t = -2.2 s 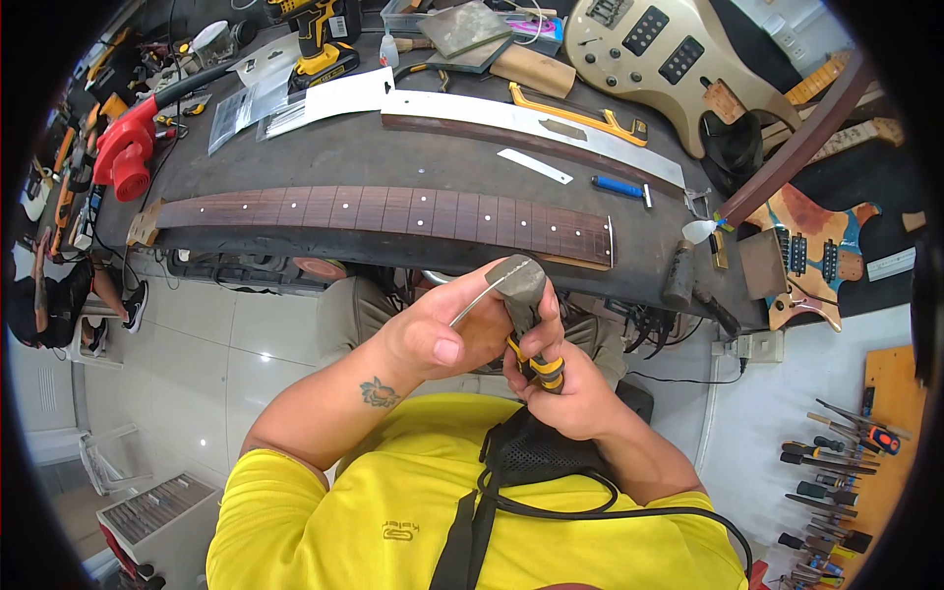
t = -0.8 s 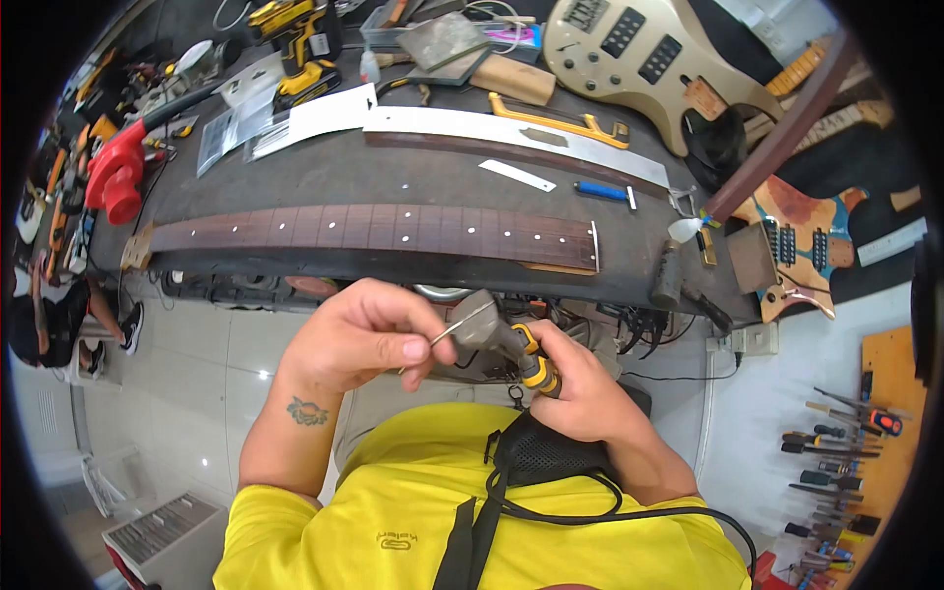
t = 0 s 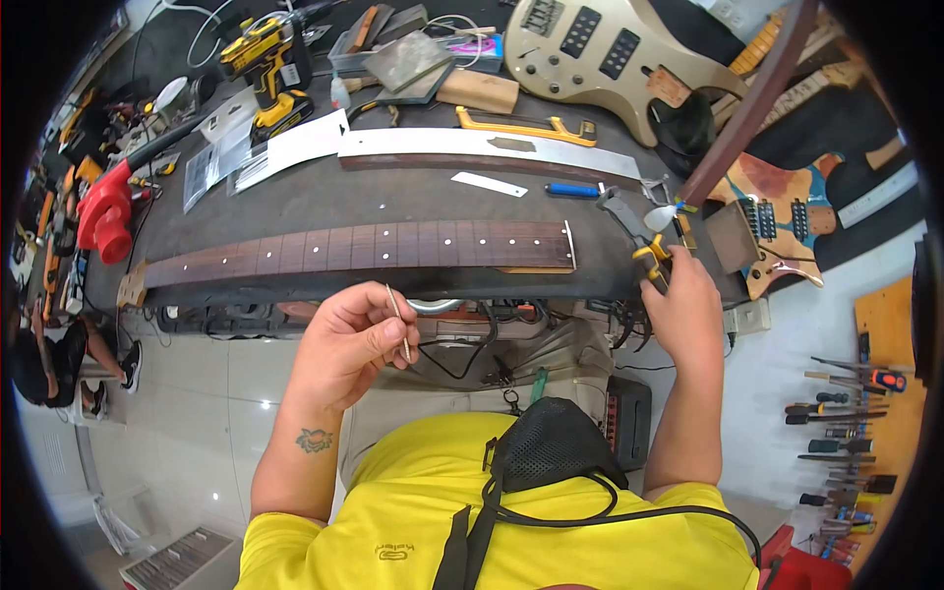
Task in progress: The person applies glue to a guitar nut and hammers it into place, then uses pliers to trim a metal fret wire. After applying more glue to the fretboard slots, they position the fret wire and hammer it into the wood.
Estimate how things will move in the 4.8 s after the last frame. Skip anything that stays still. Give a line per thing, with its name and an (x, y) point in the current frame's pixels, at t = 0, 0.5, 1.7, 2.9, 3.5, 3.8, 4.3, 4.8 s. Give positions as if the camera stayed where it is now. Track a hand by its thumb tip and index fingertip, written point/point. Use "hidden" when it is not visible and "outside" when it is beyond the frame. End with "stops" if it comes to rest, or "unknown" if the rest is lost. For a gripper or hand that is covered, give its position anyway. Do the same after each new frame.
short metal fret wire: (398, 322) (478, 336) (503, 376) (564, 245) stops
left hand: (399, 320)/(402, 310) (474, 328)/(482, 325) (507, 375)/(498, 384) (457, 310)/(461, 272) (439, 320)/(445, 281) (436, 327)/(443, 283) stops
right hand: (647, 283)/(666, 254) (562, 333)/(574, 264) (501, 417)/(492, 340) (570, 281)/(566, 215) (564, 278)/(562, 213) (562, 279)/(556, 213) stops

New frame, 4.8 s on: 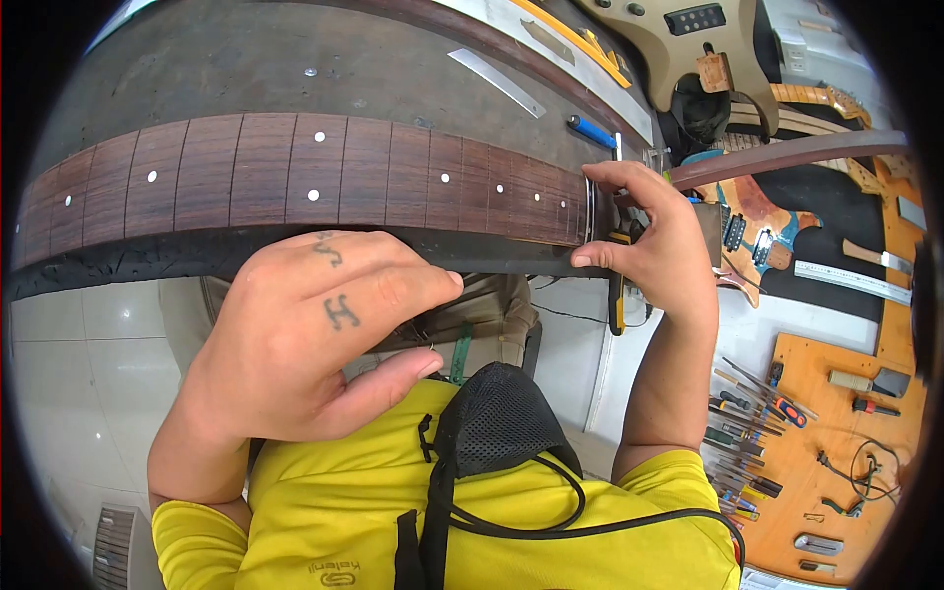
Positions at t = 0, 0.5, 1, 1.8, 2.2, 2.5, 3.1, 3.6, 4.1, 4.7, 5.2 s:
left hand: (412, 352)/(446, 280) (421, 358)/(445, 292) (422, 358)/(449, 293) (421, 365)/(448, 296) (424, 371)/(447, 295) (425, 375)/(448, 298) (418, 379)/(446, 300) (416, 377)/(444, 299) (418, 376)/(445, 297) (416, 378)/(443, 303) (415, 383)/(447, 304)
right hand: (575, 259)/(592, 168) (568, 272)/(587, 175) (582, 264)/(590, 173) (597, 261)/(592, 168) (599, 264)/(590, 168) (598, 252)/(591, 168) (592, 257)/(592, 166) (580, 266)/(591, 170) stops

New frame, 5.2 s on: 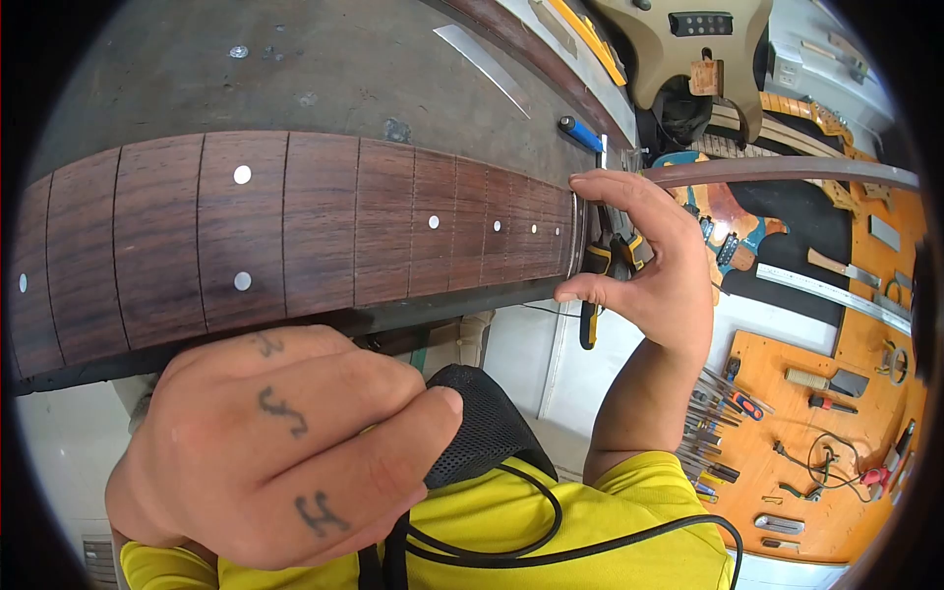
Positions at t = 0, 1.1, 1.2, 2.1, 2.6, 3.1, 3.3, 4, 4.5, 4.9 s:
left hand: (405, 472)/(447, 405) (417, 485)/(447, 420) (418, 484)/(448, 419) (425, 489)/(449, 418) (425, 492)/(443, 424) (428, 496)/(444, 426) (431, 497)/(449, 421) (445, 443)/(465, 411) (508, 360)/(521, 335) (523, 267)/(581, 233)

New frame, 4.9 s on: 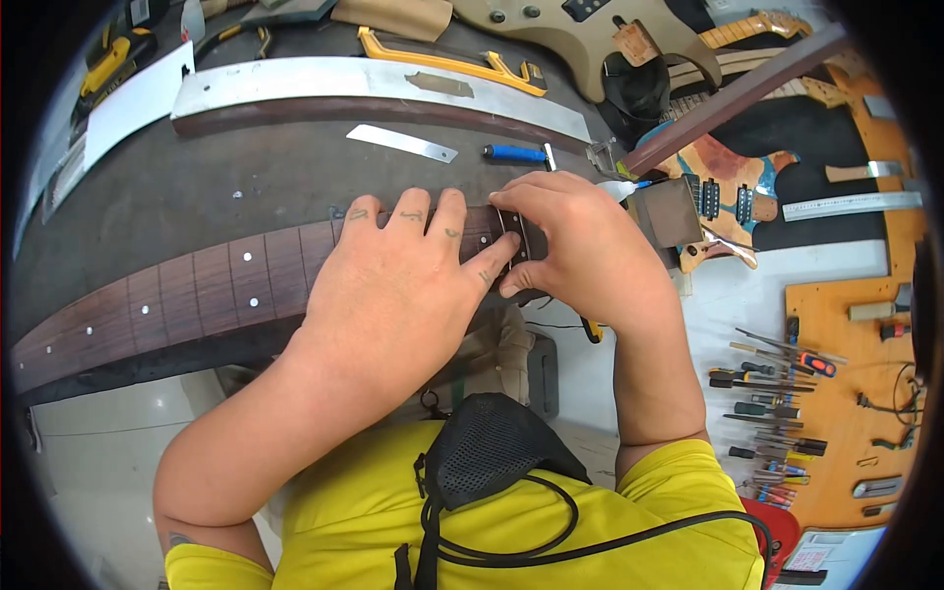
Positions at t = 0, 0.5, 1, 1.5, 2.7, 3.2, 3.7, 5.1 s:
yellow and black cutting pliers: (582, 248) (582, 248) (582, 248) (587, 246) (436, 57) stops
short metal fret wire: (501, 230) (509, 239) (513, 242) (513, 240) (504, 242) (488, 237) (488, 233) (478, 242)
black hammer: hidden (595, 269) (595, 269) hidden (617, 269) (622, 237) (614, 205) (601, 231)
left hand: (446, 273)/(499, 234) (449, 279)/(504, 234) (458, 281)/(511, 236) (463, 281)/(508, 235) (448, 276)/(492, 231) (455, 277)/(477, 233) (458, 280)/(470, 233) (467, 281)/(458, 255)
right hand: (519, 280)/(505, 198) (619, 261)/(635, 232) (652, 284)/(647, 256) (603, 307)/(636, 230) (630, 290)/(631, 262) (624, 298)/(626, 237) (604, 275)/(615, 196) (602, 305)/(613, 229)

